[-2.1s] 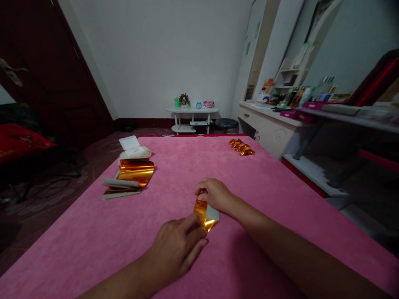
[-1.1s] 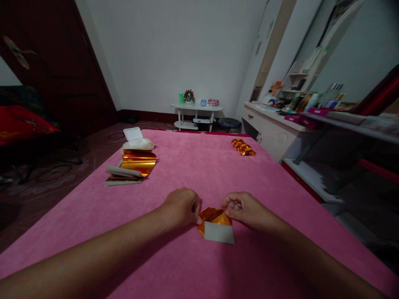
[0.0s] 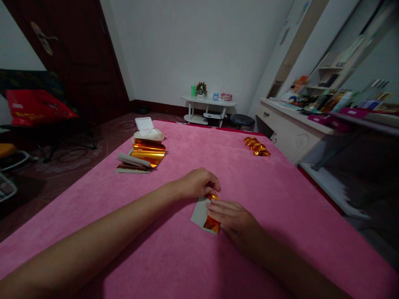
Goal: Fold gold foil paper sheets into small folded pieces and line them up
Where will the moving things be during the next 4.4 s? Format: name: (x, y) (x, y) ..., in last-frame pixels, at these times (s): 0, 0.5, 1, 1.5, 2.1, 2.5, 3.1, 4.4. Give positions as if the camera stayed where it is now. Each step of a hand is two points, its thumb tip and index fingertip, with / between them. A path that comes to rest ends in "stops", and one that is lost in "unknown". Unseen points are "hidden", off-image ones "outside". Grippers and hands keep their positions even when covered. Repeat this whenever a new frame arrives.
left hand: (211, 191)/(218, 194) (204, 239)/(213, 234) (204, 238)/(212, 233) (205, 238)/(213, 232) (204, 236)/(215, 231) (203, 236)/(216, 228) (204, 227)/(213, 219) (205, 229)/(208, 232)
right hand: (220, 223)/(205, 215) (227, 226)/(213, 215) (223, 236)/(218, 242) (230, 212)/(220, 206) (223, 235)/(215, 218) (218, 233)/(212, 224) (217, 236)/(213, 222) (218, 223)/(214, 229)

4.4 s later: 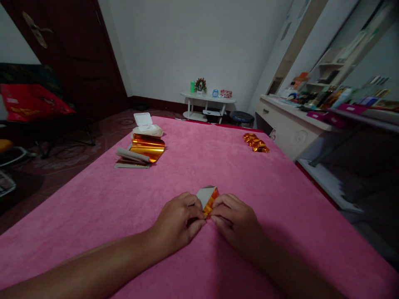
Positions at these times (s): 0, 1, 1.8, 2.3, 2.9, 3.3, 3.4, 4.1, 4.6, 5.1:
left hand: (204, 220)/(207, 223) (199, 219)/(204, 223) (197, 224)/(199, 230) (197, 221)/(202, 223) (197, 225)/(202, 229) (198, 227)/(203, 229) stops
right hand: (216, 215)/(213, 221) (213, 211)/(216, 219) (211, 209)/(215, 214) (211, 208)/(215, 213) (213, 208)/(215, 214) (213, 208)/(215, 214) (213, 208)/(215, 214) (213, 205)/(213, 211) (220, 211)/(216, 210) (219, 219)/(209, 218)

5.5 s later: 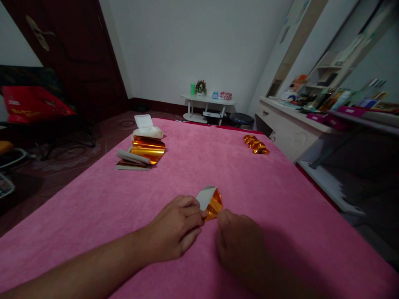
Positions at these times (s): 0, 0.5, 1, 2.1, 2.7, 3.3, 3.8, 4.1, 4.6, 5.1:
gold foil paper sheet: (209, 203) (208, 203) (199, 197) (197, 212) (195, 212) (195, 212) (195, 208) stops
left hand: (199, 230)/(204, 232) (194, 228)/(210, 227) (206, 222)/(212, 219) (196, 207)/(195, 212) (190, 236)/(201, 217) (184, 234)/(200, 221) (193, 226)/(200, 221) (192, 222)/(199, 222) (192, 221)/(191, 225) (192, 218)/(191, 223)
right hand: (227, 227)/(222, 229) (218, 222)/(213, 209) (214, 206)/(200, 201) (211, 209)/(204, 212) (209, 225)/(201, 229) (210, 224)/(200, 226) (211, 220)/(202, 227) stops

